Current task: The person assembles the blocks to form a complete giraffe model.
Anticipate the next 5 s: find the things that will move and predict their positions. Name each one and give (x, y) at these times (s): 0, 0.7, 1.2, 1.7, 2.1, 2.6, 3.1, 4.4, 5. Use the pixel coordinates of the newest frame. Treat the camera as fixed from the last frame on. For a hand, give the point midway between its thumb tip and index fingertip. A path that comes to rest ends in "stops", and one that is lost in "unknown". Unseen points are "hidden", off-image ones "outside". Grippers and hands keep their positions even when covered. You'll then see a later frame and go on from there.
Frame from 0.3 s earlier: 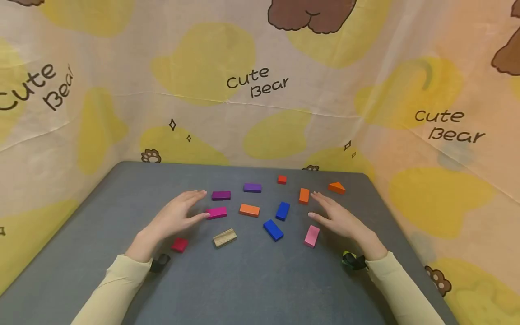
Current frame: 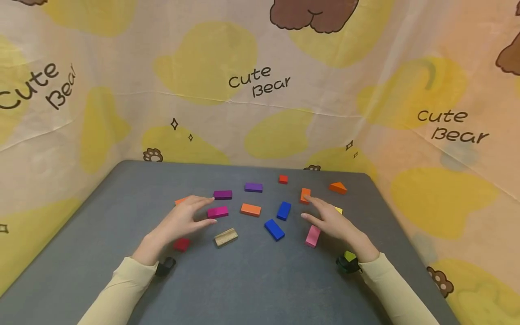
natural wood rectangular block: (227, 237) (227, 237) (227, 237) (226, 237) (226, 237) (226, 236) (227, 237) (239, 246) (240, 245)
left hand: (212, 212) (221, 228) (225, 235) (224, 240) (223, 242) (223, 242) (224, 240) (236, 248) (236, 248)
right hand: (300, 207) (281, 219) (271, 227) stops

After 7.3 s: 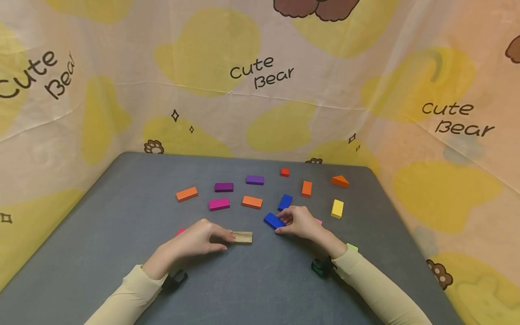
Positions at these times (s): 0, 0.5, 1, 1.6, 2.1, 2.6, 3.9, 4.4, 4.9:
blue rectangular block: (275, 222) (268, 220) (256, 217) (248, 218) (243, 222) (242, 225) stops
right hand: (273, 226) (266, 222) (255, 219) (247, 220) (242, 224) (241, 226) stops

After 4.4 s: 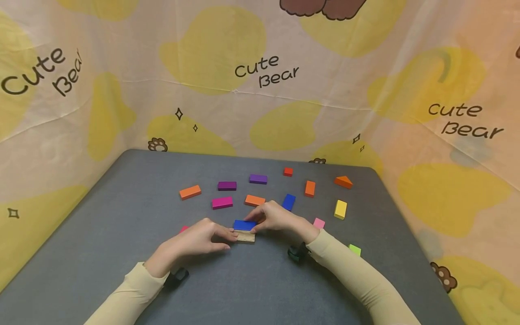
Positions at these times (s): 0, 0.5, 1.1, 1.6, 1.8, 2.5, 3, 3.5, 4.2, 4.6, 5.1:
light pink rectangular block: (318, 225) (318, 225) (318, 225) (318, 225) (318, 225) (318, 225) (318, 225) (319, 228) (314, 227) (306, 222) (294, 223)
right hand: (244, 227) (244, 227) (245, 227) (264, 214) (273, 211) (308, 211) (317, 220) (316, 225) (315, 225) (308, 223) (295, 224)

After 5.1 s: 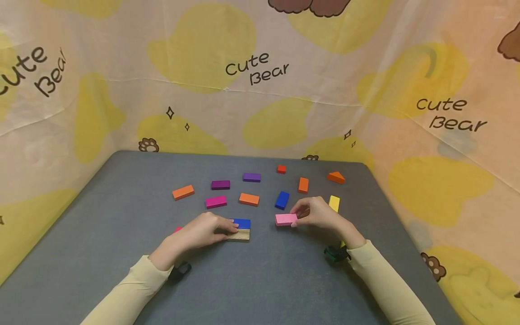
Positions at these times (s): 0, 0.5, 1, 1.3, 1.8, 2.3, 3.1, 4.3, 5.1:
light pink rectangular block: (286, 219) (276, 225) (268, 229) (265, 231) (262, 233) stops
right hand: (289, 221) (279, 227) (271, 232) (268, 233) (265, 234) (262, 235) (262, 236) (266, 222) (283, 196)

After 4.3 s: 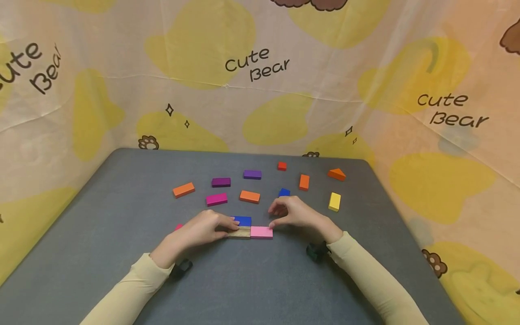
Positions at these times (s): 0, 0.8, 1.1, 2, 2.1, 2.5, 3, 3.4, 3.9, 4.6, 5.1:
blue rectangular block: (284, 193) (284, 193) (283, 196) (281, 197) (281, 197) (281, 198) (280, 199) (278, 201) (274, 206) (265, 214) (263, 216)
right hand: (267, 220) (283, 194) (283, 194) (282, 195) (282, 195) (283, 197) (283, 199) (281, 202) (277, 207) (268, 215) (267, 216)

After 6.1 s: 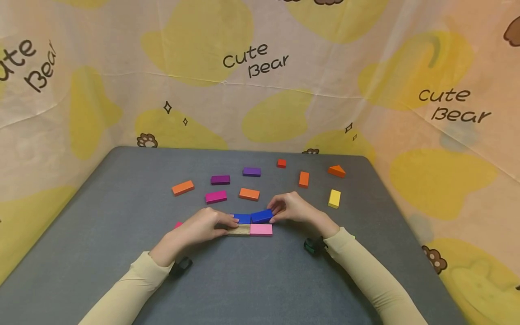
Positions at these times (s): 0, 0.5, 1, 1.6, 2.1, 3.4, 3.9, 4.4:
right hand: (266, 216) (266, 217) (267, 217) (266, 218) (266, 218) (269, 211) (280, 197) (271, 190)

